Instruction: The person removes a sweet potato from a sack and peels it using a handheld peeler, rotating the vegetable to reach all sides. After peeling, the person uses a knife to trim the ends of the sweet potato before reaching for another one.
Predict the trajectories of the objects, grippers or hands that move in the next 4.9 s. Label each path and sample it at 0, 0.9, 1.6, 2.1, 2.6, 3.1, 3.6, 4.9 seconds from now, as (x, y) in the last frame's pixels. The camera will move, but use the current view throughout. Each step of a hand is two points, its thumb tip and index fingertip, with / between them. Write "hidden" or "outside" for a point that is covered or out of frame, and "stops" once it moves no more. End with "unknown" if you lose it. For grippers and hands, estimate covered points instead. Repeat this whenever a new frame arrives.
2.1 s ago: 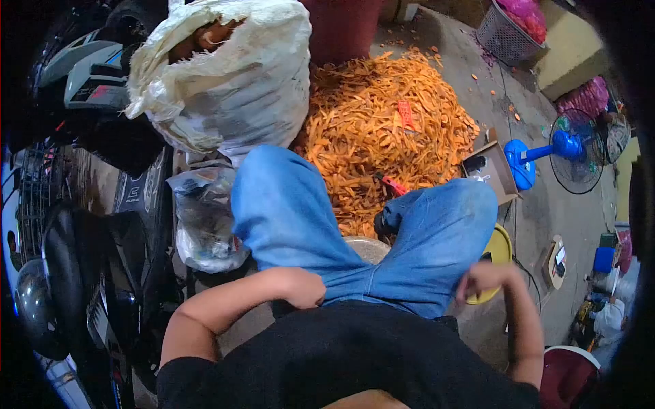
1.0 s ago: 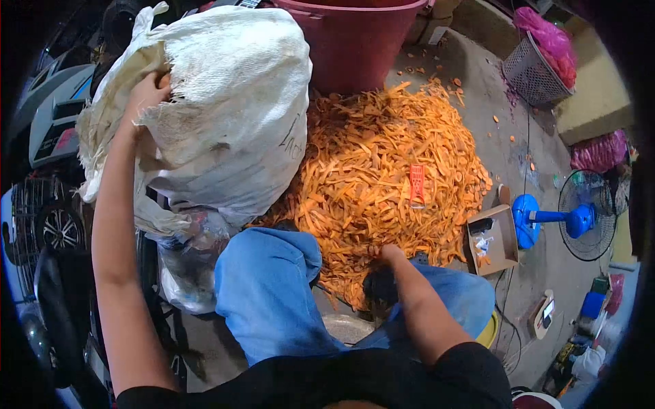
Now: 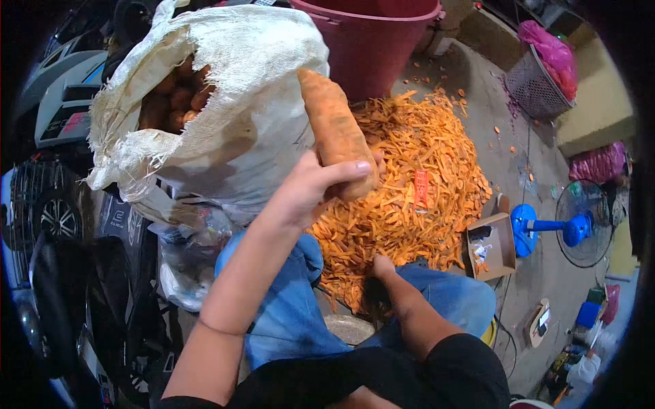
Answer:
large orange sweet potato: (337, 133) (375, 155) (382, 156) (408, 174) (405, 186) (396, 203) (400, 181) (395, 208)
orange plastic peeler: (421, 189) (421, 189) (429, 163) (483, 174) (437, 170) (406, 177) (458, 174) (406, 186)
red-handled knife: (398, 235) (444, 177) (441, 179) (510, 170) (469, 159) (423, 153) (492, 156) (438, 162)
left hand: (364, 159)/(363, 142) (378, 146)/(384, 156) (370, 134)/(393, 150) (397, 150)/(424, 166) (400, 163)/(421, 178) (398, 167)/(410, 172) (393, 161)/(418, 175) (396, 173)/(412, 182)
right hand: (372, 268)/(375, 262) (438, 169)/(438, 172) (432, 154)/(431, 157) (501, 163)/(489, 151) (455, 150)/(451, 146) (405, 160)/(430, 151) (477, 143)/(467, 144) (431, 150)/(424, 157)

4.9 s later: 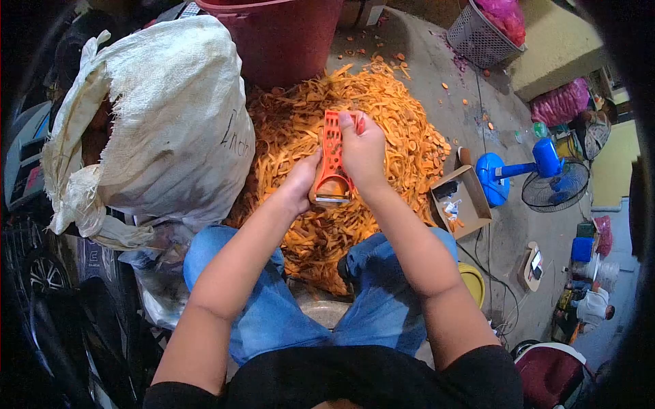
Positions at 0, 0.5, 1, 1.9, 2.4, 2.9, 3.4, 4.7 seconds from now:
large orange sweet potato: (329, 182) (330, 171) (339, 170) (325, 186) (336, 165) (334, 182) (327, 168) (347, 175)
orange plastic peeler: (333, 156) (352, 136) (404, 120) (328, 157) (380, 124) (343, 149) (350, 140) (432, 119)
red-handled knife: (359, 124) (386, 113) (435, 108) (357, 127) (418, 107) (374, 118) (387, 115) (465, 114)
left hand: (320, 145)/(341, 151) (325, 146)/(343, 155) (334, 151)/(350, 166) (323, 144)/(342, 155) (330, 146)/(350, 158) (330, 147)/(346, 155) (326, 143)/(346, 154) (338, 156)/(358, 175)
right hand: (348, 113)/(344, 122) (370, 100)/(364, 109) (425, 97)/(416, 107) (341, 116)/(340, 128) (406, 92)/(395, 104) (367, 107)/(367, 122) (378, 100)/(369, 117) (460, 102)/(445, 105)

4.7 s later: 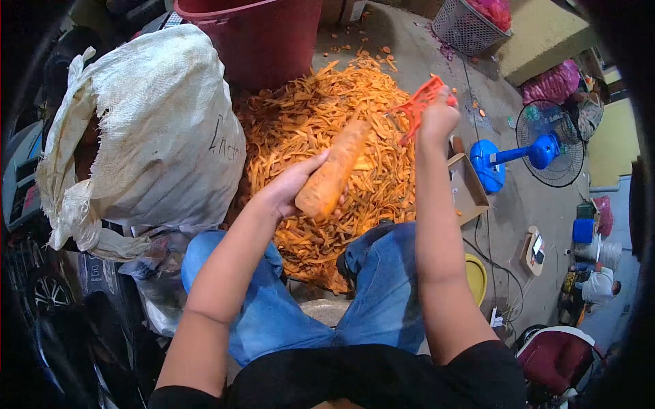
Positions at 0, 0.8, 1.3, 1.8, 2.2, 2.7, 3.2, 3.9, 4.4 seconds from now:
large orange sweet potato: (334, 171) (327, 164) (322, 171) (320, 160) (340, 178) (320, 173) (320, 175) (317, 182) (335, 176)
orange plastic peeler: (417, 107) (390, 107) (333, 135) (349, 121) (391, 110) (324, 146) (323, 144) (319, 154) (403, 113)
red-handled knife: (451, 100) (426, 95) (361, 106) (383, 97) (421, 97) (351, 116) (353, 117) (345, 126) (436, 102)
left hand: (324, 153)/(346, 170) (318, 147)/(337, 161) (317, 138)/(336, 147) (311, 142)/(331, 152) (330, 158)/(348, 173) (313, 145)/(332, 151) (317, 143)/(335, 152) (313, 144)/(330, 147) (330, 155)/(346, 170)
right hand: (445, 88)/(430, 93) (418, 81)/(402, 87) (356, 96)/(360, 112) (370, 85)/(360, 95) (415, 85)/(408, 97) (340, 106)/(343, 126) (347, 104)/(343, 115) (337, 113)/(338, 123) (430, 90)/(420, 100)

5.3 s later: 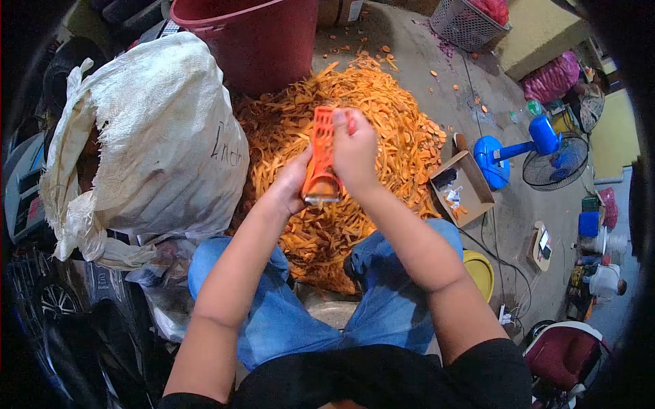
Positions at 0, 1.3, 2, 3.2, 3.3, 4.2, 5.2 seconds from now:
large orange sweet potato: (320, 182) (321, 169) (310, 160) (311, 151) (298, 142) (278, 134) (283, 141)
orange plastic peeler: (322, 153) (385, 109) (364, 120) (338, 152) (322, 143) (300, 129) (324, 128)
red-handled knife: (351, 123) (421, 94) (389, 97) (361, 141) (367, 138) (363, 117) (335, 125)
left hand: (313, 144)/(333, 149) (310, 144)/(336, 156) (298, 138)/(322, 150) (315, 163)/(322, 147) (305, 154)/(311, 141) (284, 136)/(286, 131) (296, 145)/(296, 135)
right hand: (337, 112)/(337, 127) (414, 82)/(401, 93) (377, 86)/(369, 100) (345, 115)/(342, 125) (360, 106)/(356, 121) (359, 103)/(350, 105) (333, 136)/(342, 129)

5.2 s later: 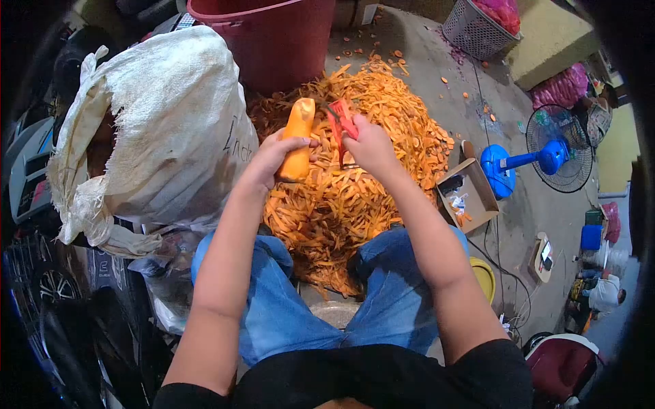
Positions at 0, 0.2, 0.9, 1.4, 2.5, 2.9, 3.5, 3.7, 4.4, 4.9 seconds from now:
large orange sweet potato: (297, 138) (301, 144) (308, 154) (311, 159) (303, 156) (318, 156) (324, 164) (315, 157) (302, 136) (330, 143)
orange plastic peeler: (338, 128) (329, 127) (341, 140) (350, 137) (350, 128) (342, 122) (350, 168) (370, 136) (328, 184) (358, 160)
red-handled knife: (348, 126) (326, 139) (335, 144) (357, 133) (362, 118) (353, 118) (365, 121) (404, 109) (338, 130) (374, 110)
left hand: (310, 142)/(310, 133) (312, 145)/(310, 139) (320, 164)/(314, 153) (319, 176)/(315, 157) (311, 165)/(312, 147) (325, 165)/(331, 144) (332, 175)/(336, 153) (319, 139)/(334, 145) (307, 140)/(302, 114) (316, 168)/(317, 151)
right hand: (346, 136)/(354, 130) (338, 150)/(347, 141) (348, 152)/(354, 147) (356, 141)/(356, 146) (351, 129)/(345, 132) (339, 132)/(336, 122) (348, 125)/(346, 138) (381, 107)/(374, 116) (320, 143)/(312, 142) (358, 112)/(351, 117)

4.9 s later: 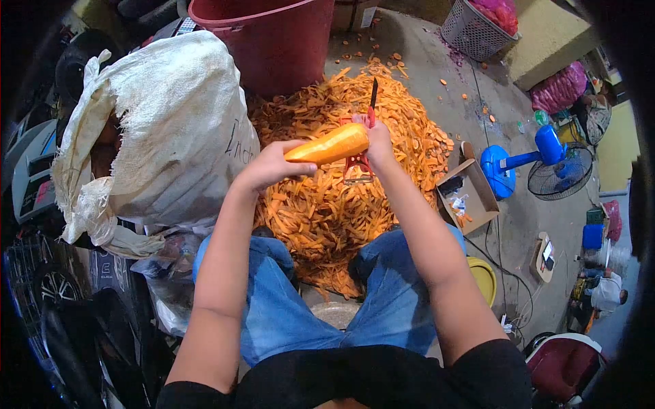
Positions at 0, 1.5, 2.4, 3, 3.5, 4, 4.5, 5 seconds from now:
large orange sweet potato: (329, 145) (311, 138) (311, 168) outside hidden hidden hidden hidden
orange plastic peeler: (357, 162) (350, 171) (362, 171) (385, 134) (379, 138) (370, 142) stops
red-handled knife: (372, 112) (339, 141) (357, 138) (400, 102) (391, 104) (379, 111) stops
left hand: (315, 170)/(316, 153) (316, 157)/(307, 133) (317, 187)/(313, 162) outside (126, 151)/(129, 147) (136, 136)/(139, 130) (127, 125)/(126, 122) (104, 165)/(99, 176)
right hand: (356, 114)/(350, 119) (347, 148)/(351, 147) (354, 149)/(354, 148) (389, 104)/(391, 111) (380, 107)/(384, 115) (369, 114)/(374, 117) stops

